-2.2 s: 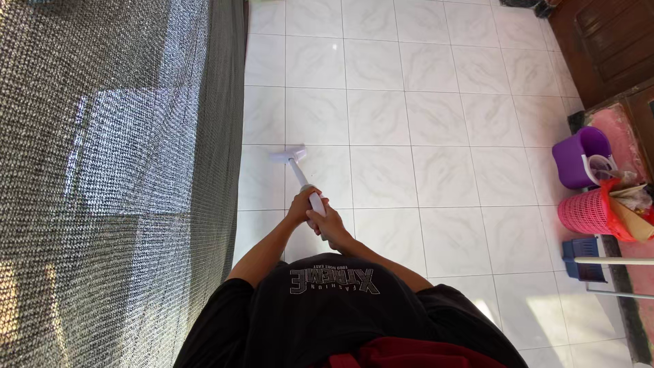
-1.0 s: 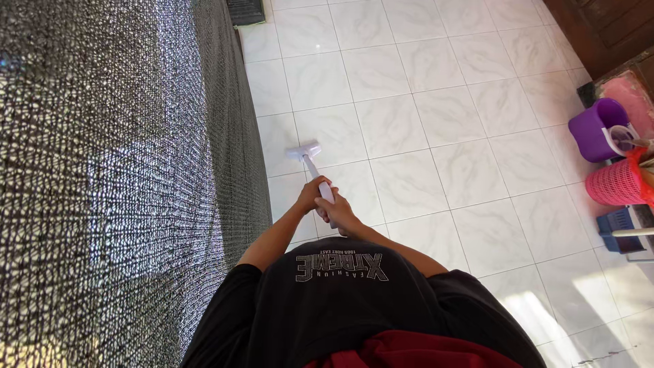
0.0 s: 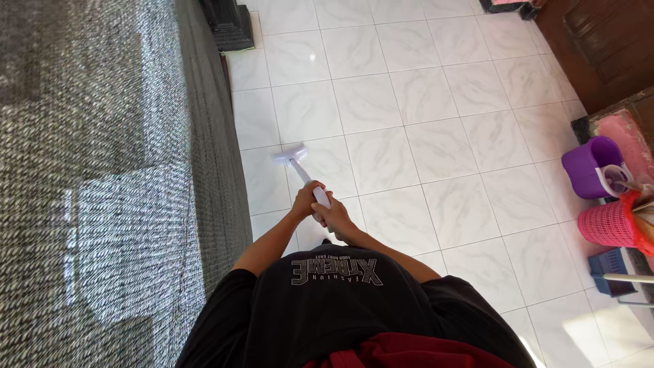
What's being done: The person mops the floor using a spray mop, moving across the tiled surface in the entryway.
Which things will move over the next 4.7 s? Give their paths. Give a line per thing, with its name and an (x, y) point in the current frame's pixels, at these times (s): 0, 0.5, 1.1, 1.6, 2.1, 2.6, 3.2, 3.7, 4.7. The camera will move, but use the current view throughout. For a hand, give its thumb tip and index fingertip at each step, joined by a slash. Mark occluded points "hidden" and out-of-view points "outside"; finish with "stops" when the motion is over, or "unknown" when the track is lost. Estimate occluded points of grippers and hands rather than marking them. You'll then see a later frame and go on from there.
white and lavender spray mop: (305, 177) (359, 162) (417, 150) (441, 178) (420, 224) (349, 264) (339, 235) (340, 195) (308, 126)
left hand: (326, 195)/(322, 187) (377, 187)/(370, 181) (417, 180)/(413, 175) (423, 207)/(424, 201) (390, 242)/(395, 239) (320, 258)/(323, 265) (312, 221)/(316, 229) (315, 179)/(321, 188) (282, 122)/(292, 132)
right hand: (313, 205)/(316, 207) (362, 188)/(364, 193) (406, 167)/(403, 174) (420, 183)/(413, 189) (393, 217)/(385, 220) (326, 237)/(320, 238) (326, 197)/(322, 200) (335, 158)/(330, 162) (298, 90)/(291, 98)

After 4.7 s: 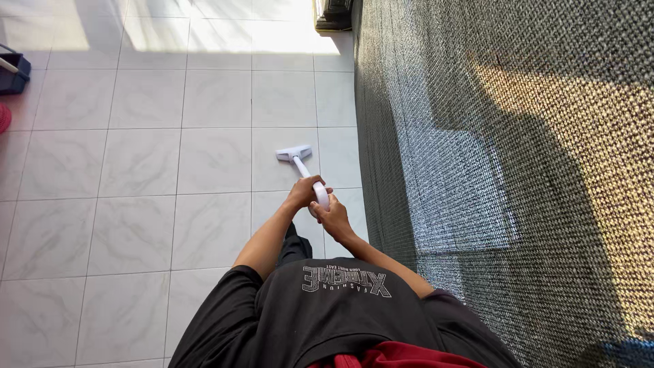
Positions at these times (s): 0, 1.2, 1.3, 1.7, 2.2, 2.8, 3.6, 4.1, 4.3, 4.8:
white and lavender spray mop: (306, 173) (270, 256) (269, 261) (254, 309) (258, 354) outside outside outside outside outside
left hand: (330, 192)/(321, 187) (302, 270)/(296, 261) (298, 276)/(291, 268) (296, 325)/(285, 314) (298, 362)/(285, 350) outside outside outside outside outside
right hand: (312, 203)/(319, 202) (280, 296)/(286, 288) (272, 305)/(280, 298) (270, 364)/(278, 354) outside outside outside outside outside outside

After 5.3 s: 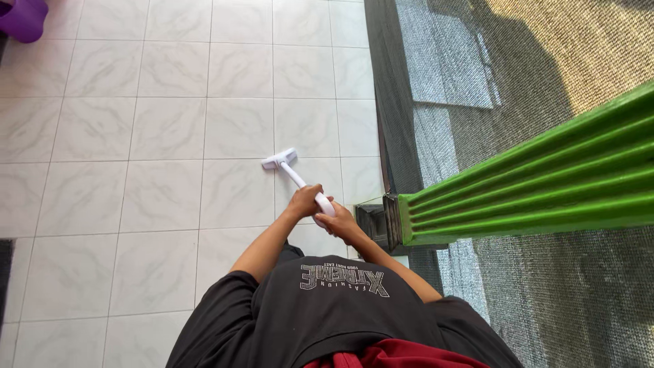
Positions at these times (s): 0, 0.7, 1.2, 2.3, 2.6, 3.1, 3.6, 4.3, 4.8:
white and lavender spray mop: (298, 181) (275, 219) (254, 273) (292, 343) (296, 358) outside outside outside outside
left hand: (331, 199)/(320, 195) (312, 233)/(302, 226) (301, 289)/(289, 280) (334, 345)/(320, 337) (334, 361)/(318, 351) outside outside outside outside
right hand: (317, 216)/(322, 212) (297, 255)/(300, 246) (282, 320)/(285, 309) outside outside outside outside outside outside

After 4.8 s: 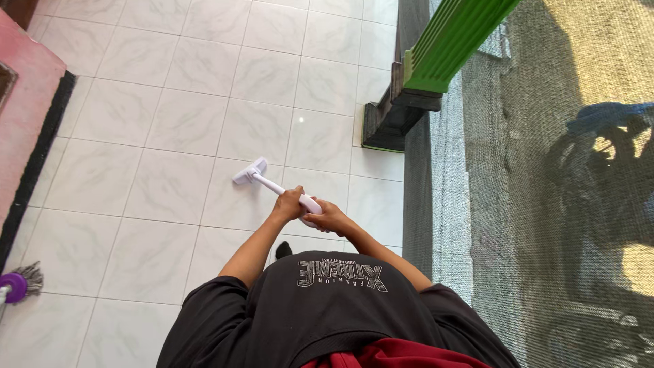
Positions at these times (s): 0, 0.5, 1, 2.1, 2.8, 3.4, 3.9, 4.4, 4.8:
white and lavender spray mop: (276, 188) (301, 226) (297, 250) (257, 361) outside outside outside outside outside
left hand: (313, 199)/(301, 197) (335, 238)/(326, 230) (332, 259)/(321, 252) (299, 351)/(290, 346) outside outside outside outside outside
right hand: (305, 216)/(306, 211) (337, 258)/(337, 253) (330, 285)/(329, 272) outside outside outside outside outside outside

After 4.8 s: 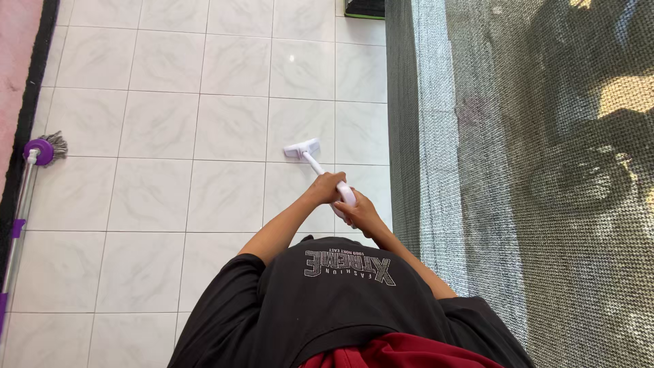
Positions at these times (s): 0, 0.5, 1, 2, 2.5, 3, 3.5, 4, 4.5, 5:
white and lavender spray mop: (318, 169) (331, 184) (344, 226) (270, 286) (218, 353) outside outside outside (23, 364) outside
left hand: (342, 192)/(342, 183) (361, 203)/(355, 197) (378, 235)/(374, 228) (308, 274)/(301, 269) (263, 321)/(253, 317) (213, 354)/(204, 345) (178, 362)/(167, 360) (122, 355)/(112, 350) (83, 337)/(75, 337) (39, 335)/(30, 332)
right hand: (336, 205)/(339, 196) (355, 223)/(358, 218) (391, 262)/(385, 244) (317, 313)/(307, 295) (262, 367)/(259, 354) outside outside outside outside outside

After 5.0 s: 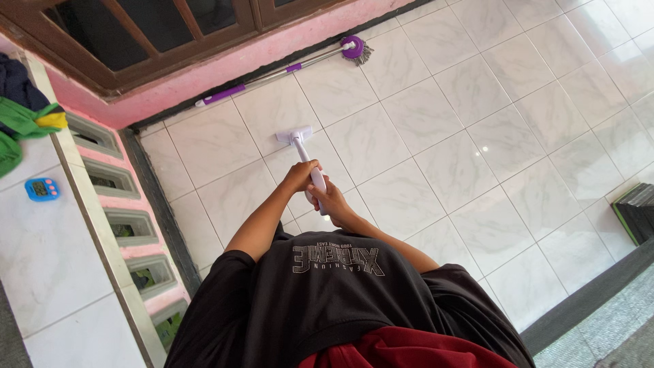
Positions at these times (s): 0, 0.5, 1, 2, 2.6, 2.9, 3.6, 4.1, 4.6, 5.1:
white and lavender spray mop: (304, 156) (277, 118) (278, 92) (337, 39) (370, 27) (376, 27) (387, 35) (416, 29) (447, 27) (465, 18)
left hand: (323, 180)/(318, 171) (294, 137)/(294, 136) (294, 118)/(295, 112) (348, 70)/(345, 71) (370, 59)/(370, 60) (376, 61)/(377, 59) (380, 68)/(382, 65) (407, 62)/(408, 59) (439, 63)/(438, 60) (456, 47)/(456, 50)
right hand: (309, 186)/(311, 187) (270, 141)/(273, 147) (273, 109)/(276, 118) (330, 52)/(332, 61) (356, 30)/(355, 42) (364, 28)/(362, 39) (370, 35)/(369, 43) (398, 33)/(398, 41) (436, 32)/(433, 41) (455, 20)/(452, 29)

